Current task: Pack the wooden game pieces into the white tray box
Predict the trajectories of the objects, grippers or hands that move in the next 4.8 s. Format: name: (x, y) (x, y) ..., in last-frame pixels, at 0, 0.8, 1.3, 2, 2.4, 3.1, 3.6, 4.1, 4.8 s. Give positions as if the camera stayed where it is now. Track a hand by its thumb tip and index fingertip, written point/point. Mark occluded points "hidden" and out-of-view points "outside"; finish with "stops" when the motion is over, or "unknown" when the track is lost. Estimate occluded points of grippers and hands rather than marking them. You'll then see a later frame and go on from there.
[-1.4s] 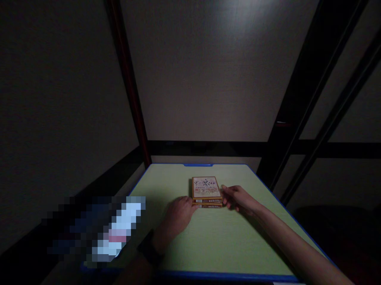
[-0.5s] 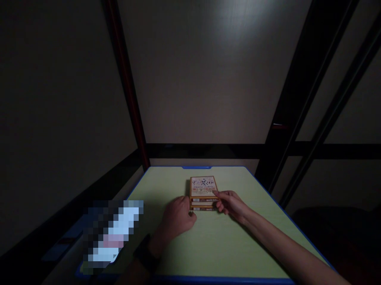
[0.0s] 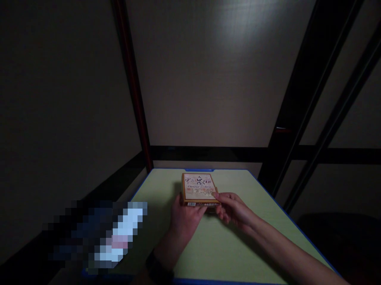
orange printed box lid: (199, 188) (194, 217) (195, 210) (241, 197) (243, 201) (250, 203) stops
white tray box: hidden hidden (196, 237) (195, 218) (194, 218) (171, 203) (164, 187) (163, 184) (172, 178)
bunch of round wooden game pieces: hidden hidden hidden (194, 215) (193, 216) (162, 193) hidden hidden hidden
left hand: (191, 193)/(201, 190) (181, 215)/(196, 205) (181, 213)/(203, 203) (175, 210)/(196, 198) (174, 210)/(195, 200) (156, 197)/(166, 182) (154, 179)/(161, 170) (159, 173)/(165, 172) (170, 170)/(168, 167)
right hand: (212, 193)/(215, 208) (201, 255)/(189, 200) (199, 243)/(190, 191) (248, 214)/(237, 187) (254, 219)/(239, 191) (151, 201)/(160, 183) (153, 181)/(155, 174) (162, 171)/(157, 168) (173, 169)/(164, 171)

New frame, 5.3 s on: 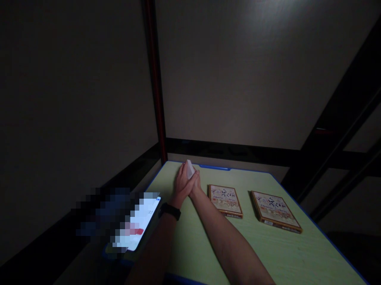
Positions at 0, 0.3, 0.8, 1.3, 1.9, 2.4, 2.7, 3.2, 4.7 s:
white tray box: (190, 172) (189, 171) (189, 170) (188, 170) (181, 167) (183, 167) (179, 168) (176, 167) (254, 182)
left hand: (197, 172)/(189, 161) (195, 171)/(188, 161) (191, 171)/(188, 162) (190, 170)/(188, 163) (182, 167)/(184, 165) (182, 167)/(184, 165) (176, 165)/(179, 164) (172, 164)/(174, 160) (210, 190)/(213, 186)
right hand: (190, 164)/(182, 165) (192, 167)/(185, 169) (187, 169)/(184, 169) (186, 172)/(183, 171) (182, 175)/(181, 174) (181, 178)/(180, 175) (182, 179)/(182, 177) (184, 176)/(182, 177) (265, 182)/(262, 175)

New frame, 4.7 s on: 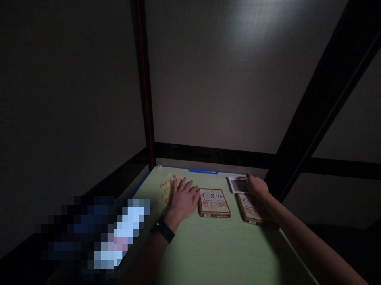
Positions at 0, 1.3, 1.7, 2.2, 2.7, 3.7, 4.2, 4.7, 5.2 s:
bunch of round wooden game pieces: (170, 188) (172, 187) (172, 184) (171, 185) (172, 184) (177, 193) (177, 192) (176, 192) (174, 193)
left hand: (199, 194)/(202, 190) (188, 192)/(188, 186) (188, 191)/(188, 184) (186, 190)/(186, 185) (183, 189)/(184, 184) (164, 186)/(171, 181) (162, 186)/(165, 189) (160, 186)/(164, 188) (164, 186)/(165, 189)
right hand: (249, 184)/(247, 178) (165, 179)/(161, 183) (173, 176)/(167, 180) (174, 181)/(169, 180) (180, 174)/(174, 174) (186, 186)/(183, 188) (191, 187)/(188, 187) (187, 187)/(184, 188) (176, 191)/(174, 190)

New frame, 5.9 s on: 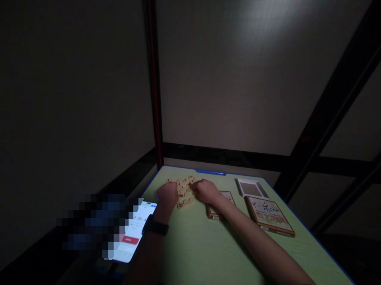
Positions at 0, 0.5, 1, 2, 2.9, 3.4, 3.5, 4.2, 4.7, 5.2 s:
orange printed box lid: (269, 215) (269, 215) (269, 215) (270, 211) (265, 214) (262, 207) (262, 203) (257, 188) stops
orange printed box lid: (221, 204) (221, 204) (221, 204) (224, 205) (229, 217) (230, 218) (230, 218) (226, 218) (235, 204) (266, 204)
white tray box: (251, 188) (251, 188) (251, 188) (251, 188) (230, 186) (223, 186) stops
left hand: (173, 190)/(174, 190) (179, 191)/(177, 191) (189, 187)/(184, 185) (216, 204)/(216, 193) (227, 242)/(231, 212) (228, 246)/(229, 207) (228, 245)/(229, 207) (223, 245)/(228, 209) (228, 235)/(222, 188) (225, 245)/(223, 200)
right hand: (197, 192)/(195, 193) (196, 201)/(191, 201) (198, 188)/(197, 189) (255, 206)/(251, 195) (230, 190)/(234, 191) (255, 211)/(254, 202) (253, 206)/(252, 198) (235, 244)/(226, 213) (244, 226)/(233, 191) (279, 223)/(261, 189)

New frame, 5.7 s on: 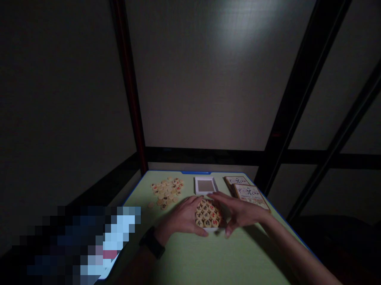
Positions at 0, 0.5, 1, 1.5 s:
bunch of round wooden game pieces: (208, 214) (201, 212) stops
left hand: (205, 239)/(206, 197) (200, 224)/(198, 189) (176, 200)/(169, 189) (173, 192)/(169, 183)
right hand: (228, 237)/(209, 195) (207, 236)/(198, 201) (204, 235)/(198, 203) (208, 240)/(197, 208)

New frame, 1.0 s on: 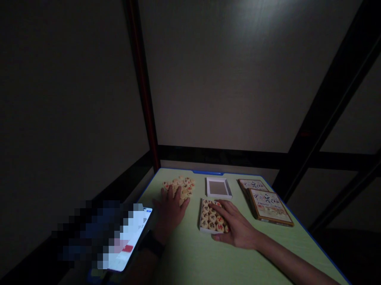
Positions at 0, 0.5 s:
left hand: (187, 200)/(180, 188) (184, 192)/(181, 182)

